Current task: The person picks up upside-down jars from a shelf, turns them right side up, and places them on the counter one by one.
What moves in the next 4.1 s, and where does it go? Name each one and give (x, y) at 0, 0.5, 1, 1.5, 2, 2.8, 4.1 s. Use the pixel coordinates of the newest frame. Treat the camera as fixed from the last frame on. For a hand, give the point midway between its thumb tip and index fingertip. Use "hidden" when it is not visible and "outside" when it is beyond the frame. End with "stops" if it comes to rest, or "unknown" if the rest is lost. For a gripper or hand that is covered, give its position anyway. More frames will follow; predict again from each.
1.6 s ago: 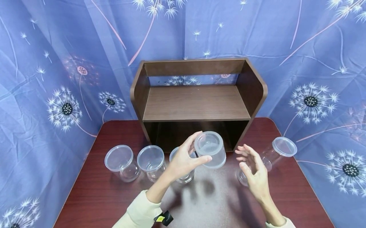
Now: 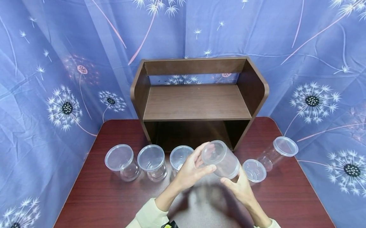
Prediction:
clear plastic jar with lid: (221, 160) (223, 160) (226, 160) (236, 159) (242, 157) (246, 155) (241, 157)
left hand: (215, 154) (213, 155) (201, 147) (186, 138) (161, 122) (130, 97) (137, 86)
right hand: (224, 169) (230, 168) (234, 165) (245, 162) (253, 160) (259, 157) (253, 158)

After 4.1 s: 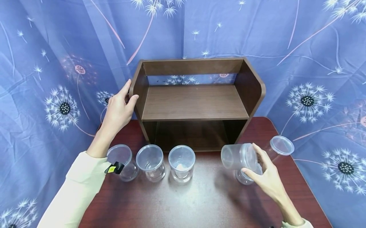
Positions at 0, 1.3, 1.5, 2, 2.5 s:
clear plastic jar with lid: (239, 156) (233, 163) (228, 165) (218, 171) (215, 171)
right hand: (250, 157) (236, 160) (231, 163) (221, 166) (218, 166)

